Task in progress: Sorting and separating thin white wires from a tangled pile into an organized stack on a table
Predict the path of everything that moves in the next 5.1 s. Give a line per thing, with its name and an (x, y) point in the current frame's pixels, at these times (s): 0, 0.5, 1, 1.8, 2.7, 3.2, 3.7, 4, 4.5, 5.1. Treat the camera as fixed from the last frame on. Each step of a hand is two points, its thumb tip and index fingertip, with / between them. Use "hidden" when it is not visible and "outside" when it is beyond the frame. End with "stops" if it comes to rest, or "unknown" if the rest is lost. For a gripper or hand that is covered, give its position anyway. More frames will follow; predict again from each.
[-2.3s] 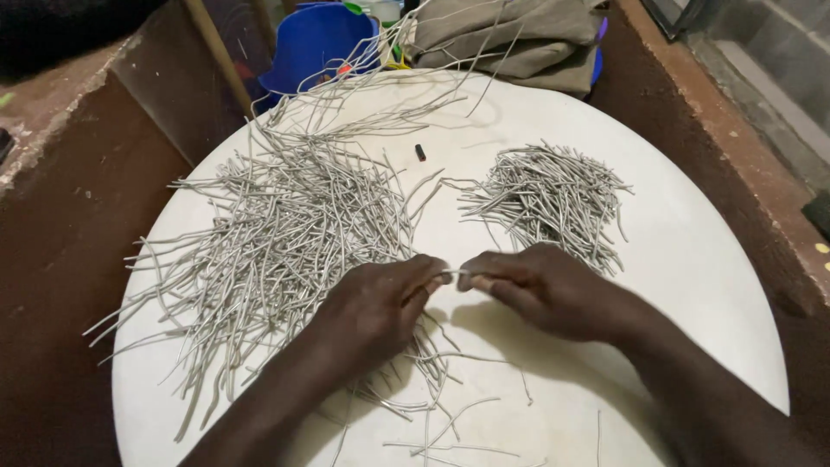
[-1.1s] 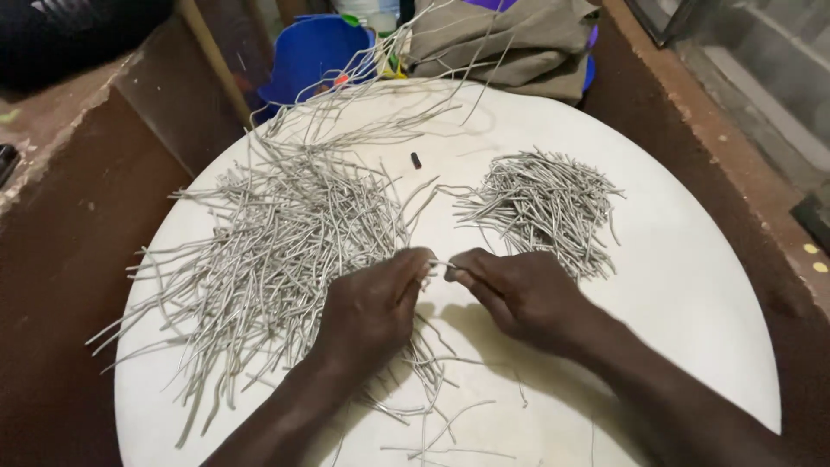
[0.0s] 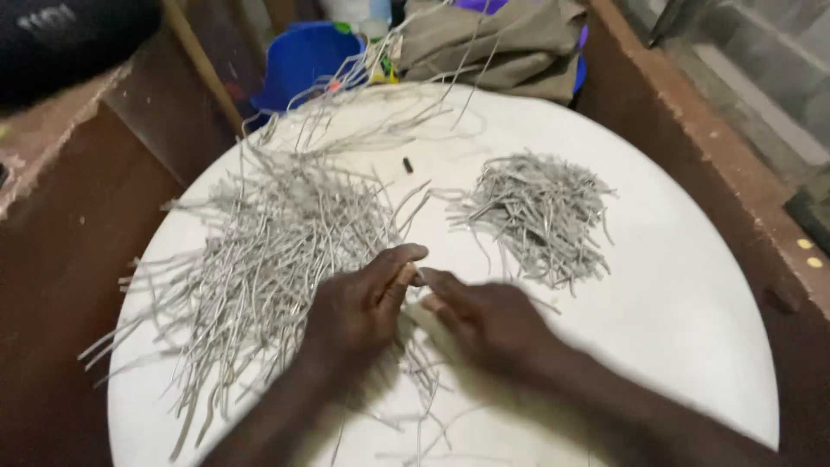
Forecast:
short white wire piece: (416, 272) (418, 280) (433, 269) (419, 277) (448, 259) (452, 274) hidden hidden hidden hidden
thin white wire with a bent end: (477, 365) (477, 365) (477, 365) (477, 365) (477, 365) (477, 365) (477, 365) (477, 365) (463, 288) (435, 296)
left hand: (407, 274)/(424, 253) (402, 272)/(416, 247) (414, 276)/(427, 260) (405, 266)/(422, 262) (398, 260)/(407, 250) (429, 277)/(448, 258) (430, 335)/(434, 343) (428, 330)/(427, 344) (439, 304)/(439, 313) (379, 276)/(378, 259)
right hand: (433, 311)/(417, 281) (421, 311)/(407, 279) (452, 285)/(438, 271) (415, 303)/(415, 314) (458, 276)/(459, 291) (460, 284)/(447, 292) (562, 192)/(575, 195) (548, 203)/(560, 197) (539, 198)/(540, 190) (465, 282)/(469, 279)

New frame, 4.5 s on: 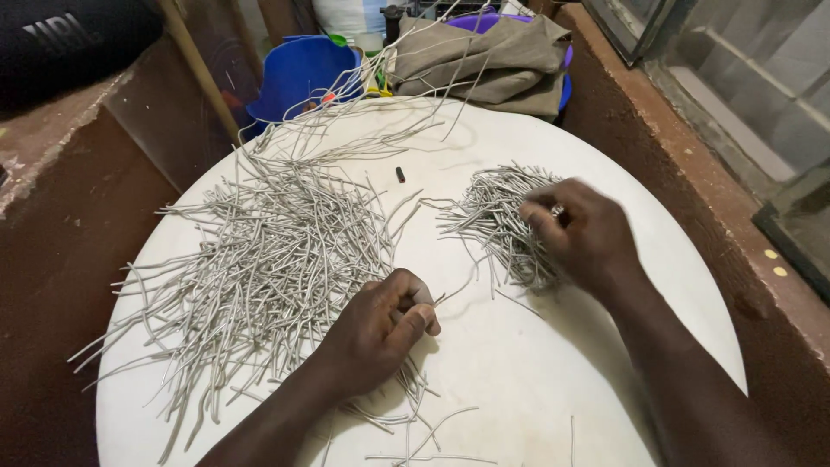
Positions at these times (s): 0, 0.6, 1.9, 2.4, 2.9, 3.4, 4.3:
thin white wire with a bent end: (451, 293) (425, 303) (447, 298) (458, 284) (453, 282) (414, 283) (437, 265)
left hand: (429, 309)/(428, 318) (371, 284)/(370, 267) (434, 312)/(454, 333) (428, 309)/(460, 323) (430, 304)/(458, 325) (397, 280)/(411, 297) (400, 290)/(421, 307)
right hand: (523, 210)/(524, 203) (453, 290)/(458, 287) (466, 287)/(462, 288) (494, 261)/(480, 257) (486, 262)/(476, 253) (430, 311)/(416, 326) (478, 260)/(471, 247)

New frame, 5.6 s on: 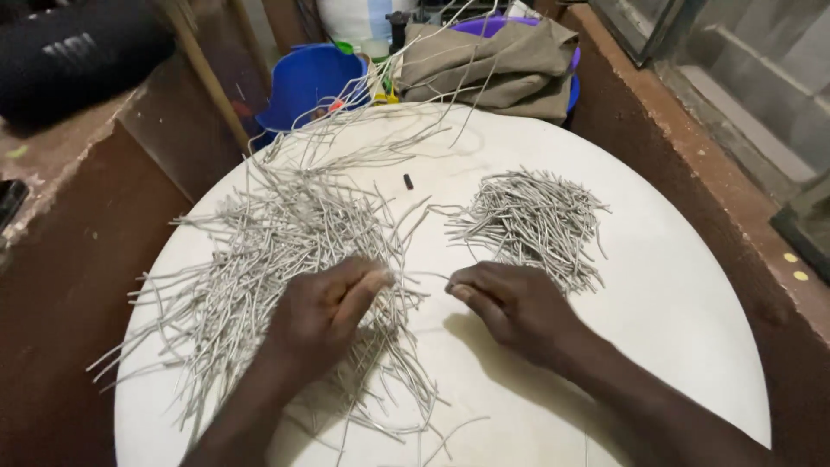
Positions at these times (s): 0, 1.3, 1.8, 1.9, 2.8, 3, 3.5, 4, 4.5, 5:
thin white wire with a bent end: (420, 272) (434, 283) (423, 270) (439, 259) (455, 300) (458, 308) (445, 303) (453, 294) (460, 303) (460, 302)
left hand: (382, 279)/(395, 281) (392, 289)/(401, 284) (362, 296)/(364, 293) (374, 284)/(377, 274) (434, 313)/(434, 314) (439, 328)/(450, 336) (428, 308)/(435, 324) (434, 300)/(437, 321) (440, 326)/(435, 341) (436, 317)/(432, 317)
right hand: (457, 292)/(452, 291) (471, 293)/(467, 296) (482, 279)/(474, 269) (493, 274)/(486, 268) (476, 286)/(492, 313) (476, 284)/(480, 320) (453, 296)/(460, 335) (471, 281)/(472, 314) (476, 285)/(484, 316) (476, 281)/(485, 323)

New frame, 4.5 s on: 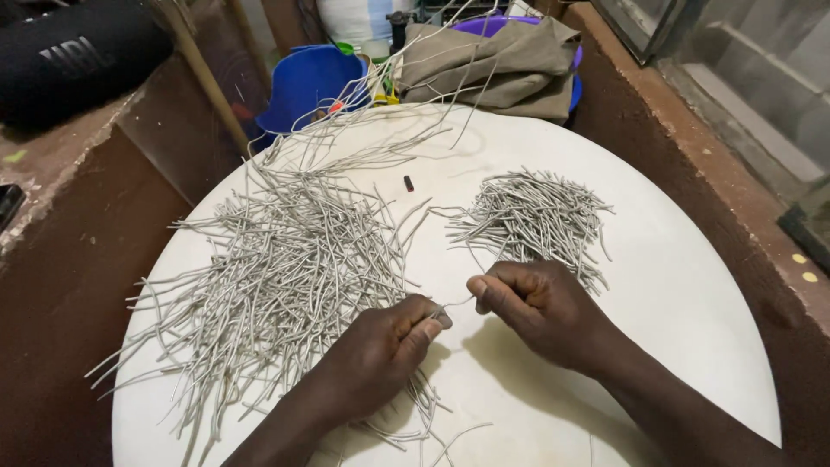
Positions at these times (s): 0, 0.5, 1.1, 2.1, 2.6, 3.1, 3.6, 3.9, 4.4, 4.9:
thin white wire with a bent end: (458, 304) (458, 303) (440, 299) (433, 311) (435, 310) (433, 293) (431, 293) (435, 312) (435, 305) (439, 300)
left hand: (438, 327)/(433, 342) (434, 318)/(430, 318) (412, 298)/(411, 307) (416, 287)/(435, 314) (413, 312)/(386, 337) (423, 300)/(421, 311) (421, 299)/(420, 305) (405, 323)/(401, 316) (427, 309)/(430, 299) (431, 307)/(423, 319)
right hand: (474, 286)/(483, 317) (474, 281)/(483, 323) (509, 242)/(523, 287) (440, 297)/(451, 331) (453, 319)/(480, 325) (436, 323)/(461, 341) (430, 332)/(451, 349) (458, 317)/(480, 327) (438, 338)/(467, 351) (433, 338)/(447, 354)

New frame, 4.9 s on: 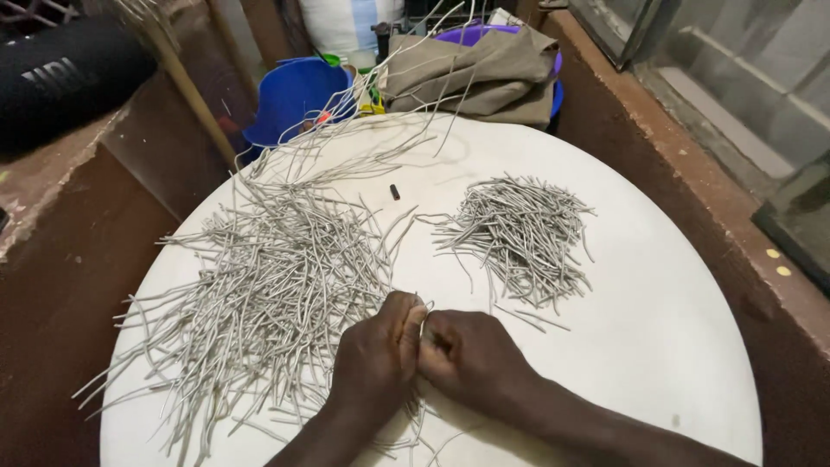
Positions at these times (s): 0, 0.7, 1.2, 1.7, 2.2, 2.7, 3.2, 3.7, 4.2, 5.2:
thin white wire with a bent end: (429, 306) (424, 310) (426, 301) (418, 312) (440, 315) (432, 320) (477, 272) hidden hidden hidden
left hand: (421, 313)/(415, 325) (411, 311)/(415, 322) (406, 303)/(426, 294) (406, 305)/(437, 299) (433, 320)/(461, 309) (425, 315)/(455, 297) (393, 290)/(399, 259) (381, 283)/(365, 276) (380, 275)/(361, 266) (379, 252)/(377, 252)
right hand: (424, 344)/(439, 359) (425, 344)/(446, 358) (414, 321)/(428, 348) (430, 351)/(453, 371) (437, 353)/(453, 376) (429, 339)/(427, 353) (489, 272)/(476, 281) (536, 230)/(546, 221) (484, 263)/(486, 248) (472, 271)/(469, 262)

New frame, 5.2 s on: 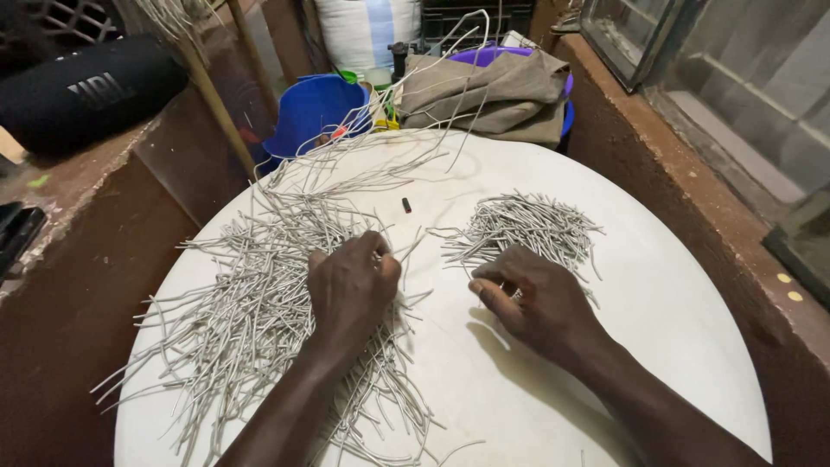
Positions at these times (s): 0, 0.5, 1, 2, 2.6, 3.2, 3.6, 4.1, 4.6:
wavy white wire: (410, 257) (437, 302) (434, 283) (484, 331) (466, 313) (465, 310) (453, 309) (450, 317) (447, 306)
left hand: (388, 263)/(386, 264) (415, 304)/(410, 304) (410, 292)/(409, 272) (472, 340)/(480, 339) (451, 321)/(456, 322) (447, 319)/(443, 321) (436, 314)/(451, 306) (431, 325)/(445, 316) (433, 308)/(446, 306)
right hand: (478, 285)/(475, 276) (460, 317)/(463, 311) (482, 300)/(475, 288) (489, 311)/(496, 340) (482, 303)/(487, 328) (479, 302)/(492, 323) (449, 330)/(456, 342) (452, 322)/(445, 360) (451, 312)/(451, 346)

